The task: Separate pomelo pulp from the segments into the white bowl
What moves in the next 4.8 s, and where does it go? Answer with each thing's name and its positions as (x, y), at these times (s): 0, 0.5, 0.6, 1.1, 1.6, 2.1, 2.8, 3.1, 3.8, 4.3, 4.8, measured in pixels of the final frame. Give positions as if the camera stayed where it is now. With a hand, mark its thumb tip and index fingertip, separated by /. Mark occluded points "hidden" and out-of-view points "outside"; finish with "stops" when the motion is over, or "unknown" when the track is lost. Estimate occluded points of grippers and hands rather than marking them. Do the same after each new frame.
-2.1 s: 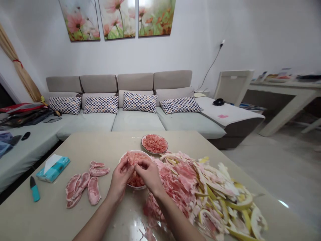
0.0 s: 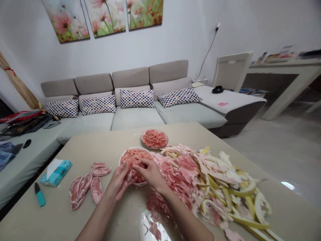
pink pomelo segment: (131, 171) (121, 171) (122, 168) (126, 166) (124, 165) (126, 161) (134, 171) (133, 172) (128, 171) (130, 170) (132, 170)
left hand: (130, 163)/(133, 164) (122, 159)/(124, 159) (121, 158)/(123, 158) (137, 168)/(131, 160) (134, 166)/(129, 159) (133, 161)/(132, 156) (134, 164)/(136, 163) (135, 163)/(134, 165) (126, 158)/(136, 158) (127, 159)/(136, 156) (132, 165)/(134, 156)
right hand: (134, 165)/(134, 168) (145, 156)/(149, 160) (145, 157)/(148, 161) (139, 168)/(137, 172) (140, 168)/(144, 177) (164, 196)/(159, 200) (139, 165)/(138, 167) (140, 169)/(139, 172) (148, 167)/(147, 170) (143, 162)/(142, 161) (140, 166)/(139, 167)

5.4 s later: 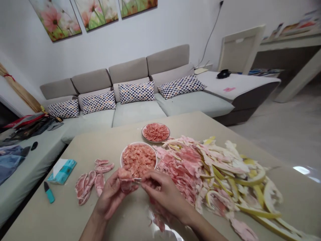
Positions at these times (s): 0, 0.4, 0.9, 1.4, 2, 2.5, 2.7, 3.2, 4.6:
pink pomelo segment: (127, 180) (126, 182) (124, 179) (135, 198) (132, 192) (131, 185) (130, 185) (130, 184) (126, 187)
left hand: (121, 180)/(126, 169) (124, 178)/(126, 173) (120, 177)/(120, 174) (133, 201)/(136, 191) (131, 185)/(136, 177) (130, 183)/(133, 176) (129, 182)/(131, 175) (129, 181)/(130, 173) (126, 180)/(131, 180)
right hand: (142, 184)/(140, 186) (138, 196)/(132, 192) (123, 214)/(113, 211) (143, 191)/(142, 203) (140, 187)/(139, 196) (137, 181)/(135, 188) (136, 181)/(134, 186) (139, 182)/(137, 187) (134, 183)/(129, 184)

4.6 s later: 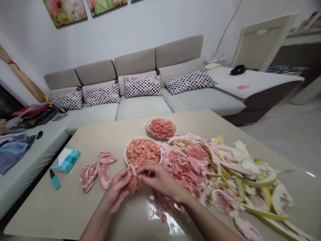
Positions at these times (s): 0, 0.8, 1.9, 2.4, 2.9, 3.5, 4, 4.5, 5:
pink pomelo segment: (132, 179) (137, 178) (137, 184) (141, 177) (140, 182) (135, 178) (128, 175) (127, 172) (127, 170)
left hand: (132, 173)/(137, 173) (131, 177)/(137, 173) (131, 178)/(134, 180) (131, 171)/(133, 174) (134, 176)/(134, 181) (134, 176)/(135, 169) (127, 172)/(129, 169) (127, 170)/(127, 168) (132, 174)/(130, 166)
right hand: (140, 177)/(135, 177) (140, 174)/(140, 179) (137, 176)/(138, 183) (142, 172)/(145, 180) (144, 173)/(147, 182) (139, 174)/(137, 173) (141, 176)/(143, 179) (140, 166)/(137, 159) (135, 174)/(133, 170)

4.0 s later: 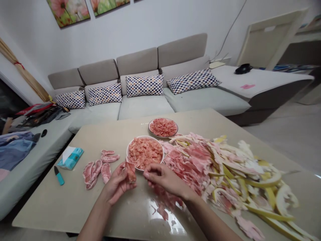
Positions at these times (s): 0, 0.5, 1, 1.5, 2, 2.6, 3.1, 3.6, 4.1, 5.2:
pink pomelo segment: (130, 173) (130, 169) (129, 168) (128, 165) (129, 163) (127, 162) (127, 164) (128, 161) (128, 161) (137, 150)
left hand: (130, 169)/(131, 166) (130, 167)/(129, 166) (134, 171)/(132, 164) (131, 167)/(128, 161) (129, 163)/(128, 159) (131, 163)/(129, 158) (133, 164)/(131, 160) (132, 163)/(129, 158) (130, 162)/(127, 156) (143, 152)/(139, 149)
right hand: (143, 173)/(144, 177) (142, 164)/(139, 157) (137, 172)/(135, 168) (138, 163)/(137, 166) (136, 161)/(136, 162) (133, 162)/(133, 157) (135, 163)/(132, 161) (137, 158)/(135, 159) (139, 158)/(137, 157) (145, 152)/(144, 149)

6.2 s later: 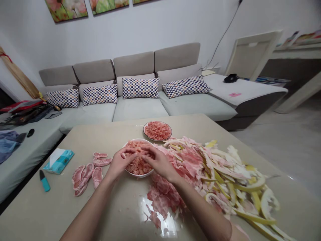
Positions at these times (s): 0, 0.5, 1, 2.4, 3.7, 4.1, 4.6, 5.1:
pink pomelo segment: (130, 154) (130, 156) (123, 153) (125, 149) (123, 170) (123, 169) (124, 170) (125, 166)
left hand: (137, 154)/(135, 152) (137, 154)/(136, 154) (131, 151)/(129, 151) (133, 148)/(131, 148) (120, 168)/(120, 164) (123, 170)/(120, 165) (123, 168)/(121, 165) (123, 165)/(122, 162)
right hand: (141, 155)/(140, 149) (140, 157)/(139, 157) (140, 151)/(139, 149) (140, 147)/(139, 146) (133, 170)/(131, 164) (126, 175)/(127, 171) (129, 169)/(128, 167) (133, 160)/(131, 161)

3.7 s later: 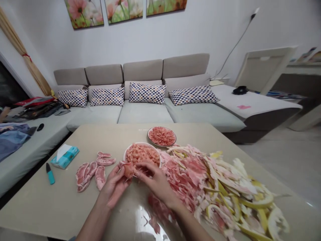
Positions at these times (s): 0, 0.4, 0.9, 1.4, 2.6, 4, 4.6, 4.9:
pink pomelo segment: (128, 170) (128, 169) (129, 170) (129, 166) (130, 165) stops
right hand: (138, 171)/(136, 165) (130, 175)/(131, 171) (134, 169)/(133, 168) (137, 162)/(135, 163) (132, 164)/(131, 161) (135, 163)/(133, 161) (133, 164)/(132, 162) (135, 163)/(136, 164)

